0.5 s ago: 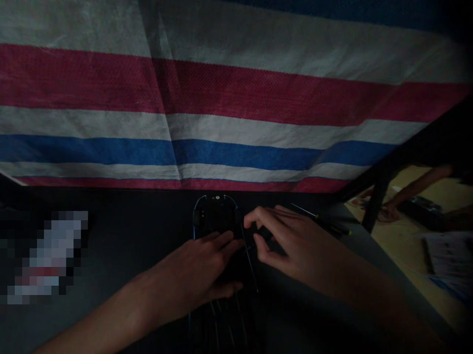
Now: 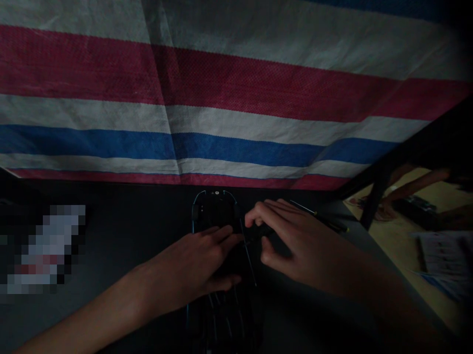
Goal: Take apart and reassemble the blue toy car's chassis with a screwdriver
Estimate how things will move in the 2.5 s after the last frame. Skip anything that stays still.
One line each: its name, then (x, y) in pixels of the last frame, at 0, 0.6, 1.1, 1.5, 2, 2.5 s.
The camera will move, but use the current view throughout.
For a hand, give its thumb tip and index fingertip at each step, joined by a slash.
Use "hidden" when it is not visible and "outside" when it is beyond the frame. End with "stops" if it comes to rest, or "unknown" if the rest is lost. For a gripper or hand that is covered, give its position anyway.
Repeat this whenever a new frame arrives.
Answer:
left hand: (241, 282)/(247, 245) (202, 217)/(218, 203) (237, 271)/(248, 246) (237, 271)/(245, 245) (236, 272)/(245, 244) (236, 268)/(245, 241)
right hand: (267, 239)/(250, 232) (256, 235)/(250, 231) (261, 235)/(250, 224) (255, 233)/(249, 227) (258, 236)/(248, 230) (256, 227)/(251, 228)

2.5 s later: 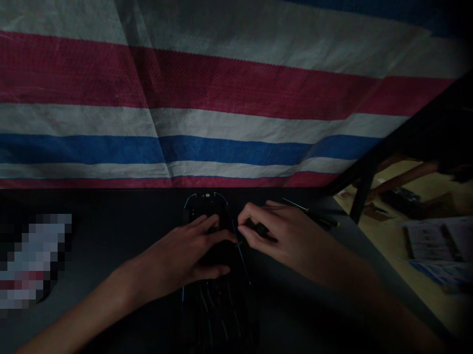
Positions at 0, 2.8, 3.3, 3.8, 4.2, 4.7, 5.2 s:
blue toy car with black chassis: (214, 266) (215, 279) (215, 279) (216, 277) (217, 276) (215, 277) (213, 280)
right hand: (247, 229)/(242, 230) (250, 236)/(244, 233) (252, 233)/(243, 232) (253, 234)/(243, 228) stops

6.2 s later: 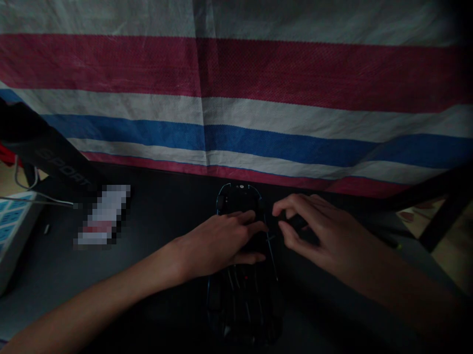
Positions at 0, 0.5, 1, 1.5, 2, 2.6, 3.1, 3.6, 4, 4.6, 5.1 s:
small black-handled screwdriver: (295, 223) (292, 219) (290, 221) (285, 217) (288, 221) (294, 225) (292, 217) (290, 229) (285, 221) (294, 221) (290, 217)
right hand: (283, 226)/(276, 221) (279, 217)/(275, 211) (287, 228)/(278, 219) (278, 225)/(267, 215) (280, 226)/(274, 219) (286, 227)/(278, 222) (286, 224)/(276, 214) (291, 229)/(289, 244) (280, 225)/(274, 226) (296, 231)/(282, 227) (287, 230)/(297, 214)

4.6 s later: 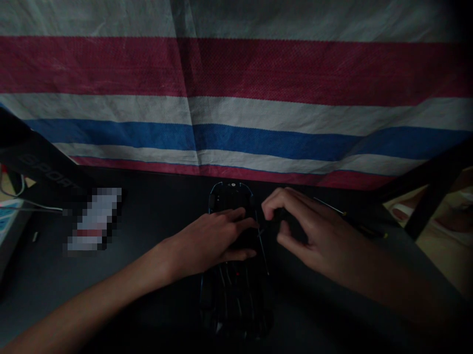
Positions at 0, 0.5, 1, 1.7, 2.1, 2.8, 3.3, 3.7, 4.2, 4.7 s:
small black-handled screwdriver: (280, 216) (276, 213) (286, 220) (276, 240) (277, 240) (275, 240) (299, 231) (296, 226) (286, 226) (281, 223)
left hand: (258, 256)/(263, 231) (260, 252)/(253, 232) (259, 253)/(257, 240) (259, 250)/(257, 239) (260, 250)/(261, 243) (262, 247)/(260, 238) (261, 251)/(259, 237) (261, 253)/(261, 238) (261, 254)/(261, 240) (262, 254)/(257, 243)
right hand: (283, 226)/(267, 223) (274, 226)/(282, 209) (285, 210)/(278, 193) (274, 228)/(264, 210) (274, 229)/(265, 211) (273, 230)/(264, 212) (292, 211)/(290, 207) (302, 221)/(311, 214) (290, 225)/(288, 215) (271, 226)/(271, 228)

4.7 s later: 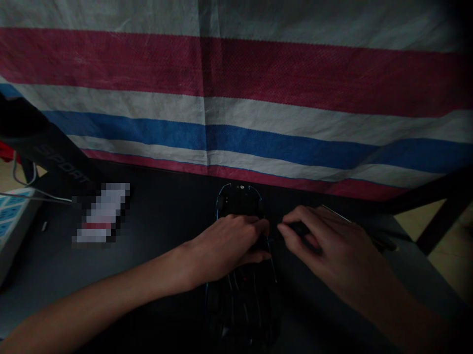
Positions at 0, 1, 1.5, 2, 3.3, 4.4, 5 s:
small black-handled screwdriver: (296, 229) (299, 231) (297, 226) (295, 223) (302, 233) (291, 248) (288, 248)
left hand: (271, 259)/(266, 247) (271, 258)/(268, 246) (271, 259)/(269, 245) (272, 259)/(267, 244) (272, 258)/(271, 244) (269, 256)/(267, 244) (269, 248)/(266, 247)
right hand: (284, 232)/(285, 234) (291, 236)/(282, 228) (291, 231)/(278, 223) (299, 229)/(285, 227) (312, 242)/(299, 247) (298, 252)/(288, 232) (293, 252)/(284, 234)

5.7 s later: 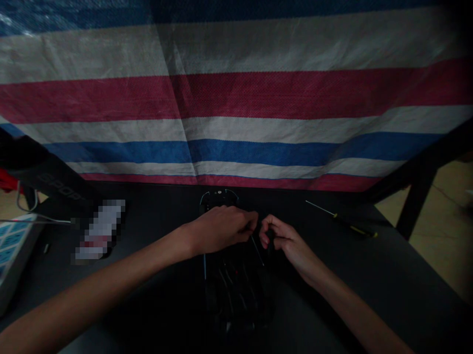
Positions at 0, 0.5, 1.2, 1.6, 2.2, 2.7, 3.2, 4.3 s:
small black-handled screwdriver: (271, 247) (270, 249) (271, 249) (276, 244) (283, 235) (279, 224) (254, 204) (206, 226)
left hand: (250, 234)/(251, 236) (258, 236)/(255, 236) (262, 241)/(260, 235) (273, 236)/(266, 232) (213, 218)/(216, 195) (207, 232)/(203, 205) (207, 234)/(204, 205) (206, 238)/(205, 206)
right hand: (277, 251)/(266, 234) (277, 251)/(265, 234) (275, 250)/(265, 235) (280, 245)/(271, 233) (288, 227)/(279, 225) (285, 217)/(279, 212) (255, 193)/(258, 194) (196, 229)/(200, 231)

